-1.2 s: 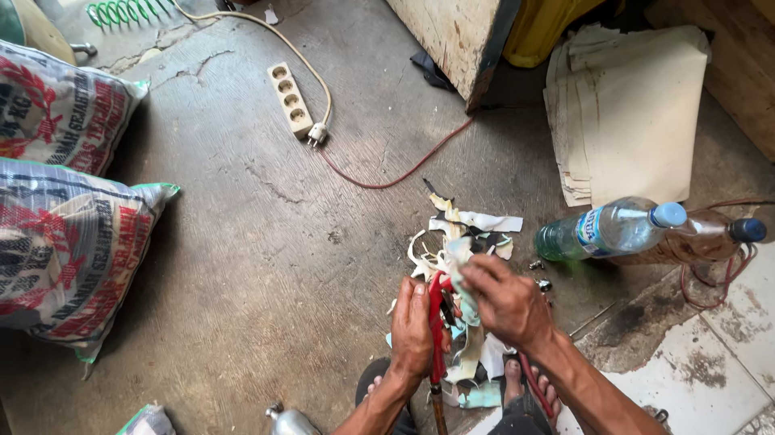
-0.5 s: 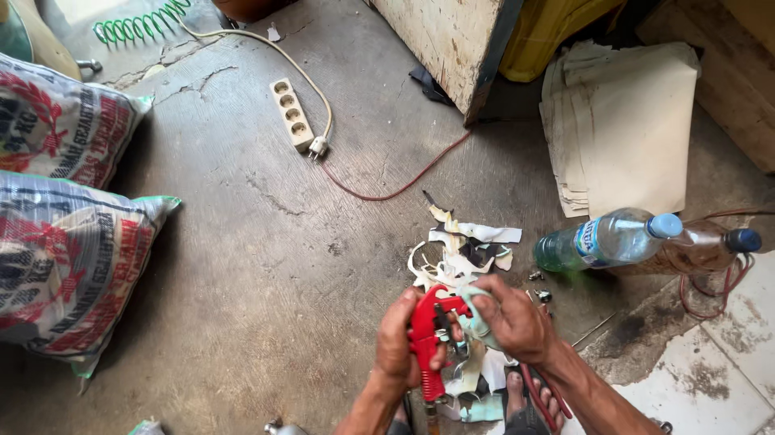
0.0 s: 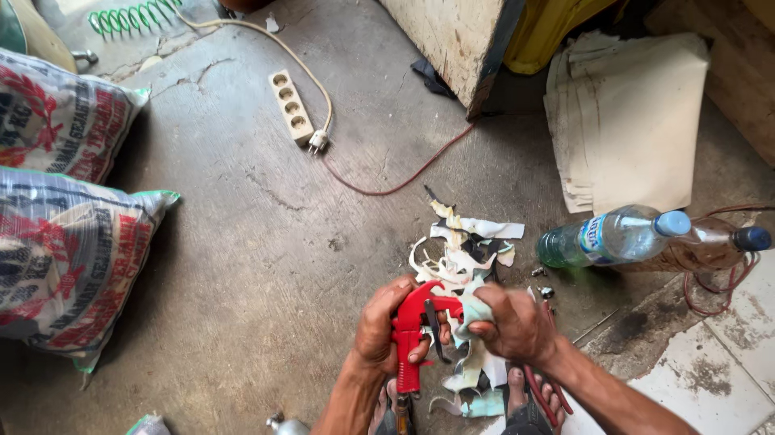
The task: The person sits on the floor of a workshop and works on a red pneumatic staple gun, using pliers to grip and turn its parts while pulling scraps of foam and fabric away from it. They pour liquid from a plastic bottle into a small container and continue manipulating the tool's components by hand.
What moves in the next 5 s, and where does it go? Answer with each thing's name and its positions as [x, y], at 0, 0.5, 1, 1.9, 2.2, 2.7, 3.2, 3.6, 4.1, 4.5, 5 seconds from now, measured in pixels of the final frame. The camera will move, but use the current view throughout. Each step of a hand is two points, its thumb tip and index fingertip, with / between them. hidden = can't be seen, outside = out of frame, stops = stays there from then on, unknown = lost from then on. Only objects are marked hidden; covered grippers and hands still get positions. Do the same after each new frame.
red pneumatic gun: [411, 324] [441, 333] [448, 330] [413, 315] [435, 330] [419, 316] [431, 314] [439, 318] [440, 327] [436, 322] [438, 321]
light green cloth rag: [476, 307] [484, 330] [486, 326] [478, 313] [485, 332] [470, 304] [469, 336] [479, 332] [470, 315] [469, 324] [466, 302]
left hand: [405, 281]/[430, 296] [451, 318]/[448, 328] [429, 300]/[429, 316] [396, 278]/[413, 301] [417, 309]/[422, 322] [402, 278]/[412, 302] [416, 282]/[421, 304] [430, 279]/[443, 301] [422, 279]/[439, 297] [422, 275]/[439, 292] [420, 273]/[439, 292]
right hand: [472, 324]/[481, 292] [472, 309]/[467, 340] [466, 299]/[457, 317] [487, 290]/[493, 301] [488, 295]/[479, 300] [469, 303]/[476, 275] [450, 322]/[446, 319] [463, 314]/[459, 302] [461, 289]/[468, 290] [444, 326]/[456, 297] [459, 279]/[467, 285]

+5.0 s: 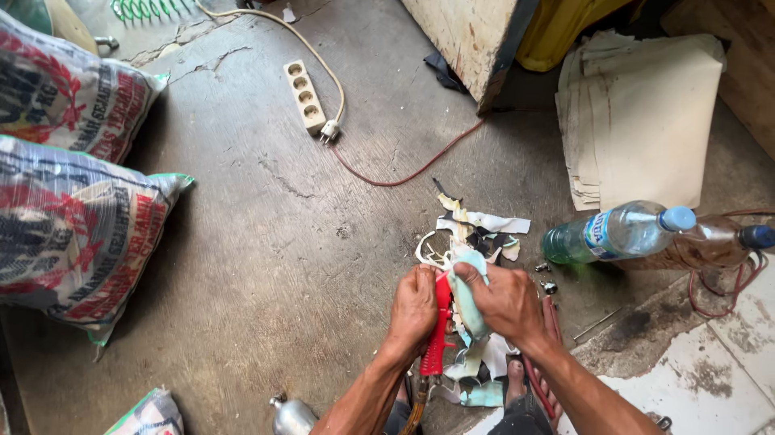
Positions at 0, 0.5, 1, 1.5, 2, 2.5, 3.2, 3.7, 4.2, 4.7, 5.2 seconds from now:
red pneumatic gun: [441, 309] [431, 292] [438, 286] [441, 287] [443, 293] [432, 288] [440, 294] [453, 297] [453, 301] [454, 305] [449, 301]
light green cloth rag: [470, 290] [504, 275] [460, 321] [463, 316] [465, 324] [432, 351] stops
small tool with reddish-brown handle: [551, 319] [551, 319] [551, 319] [551, 319] [551, 319] [548, 311] [483, 296] hidden hidden hidden hidden
left hand: [426, 262]/[443, 281] [416, 257]/[431, 271] [424, 244]/[441, 252] [428, 247]/[445, 262] [436, 258]/[456, 271] [418, 260]/[433, 270] [428, 262]/[439, 276] [446, 272]/[451, 289] [450, 274]/[456, 292] [447, 276]/[443, 290] [441, 276]/[439, 289]
right hand: [464, 269]/[472, 276] [508, 265]/[506, 251] [445, 300]/[444, 285] [456, 304]/[449, 289] [463, 291]/[457, 305] [530, 306]/[550, 286] [483, 315]/[482, 290] [464, 323]/[449, 302] [473, 329]/[458, 304] [467, 336]/[453, 313] [464, 339]/[451, 312]

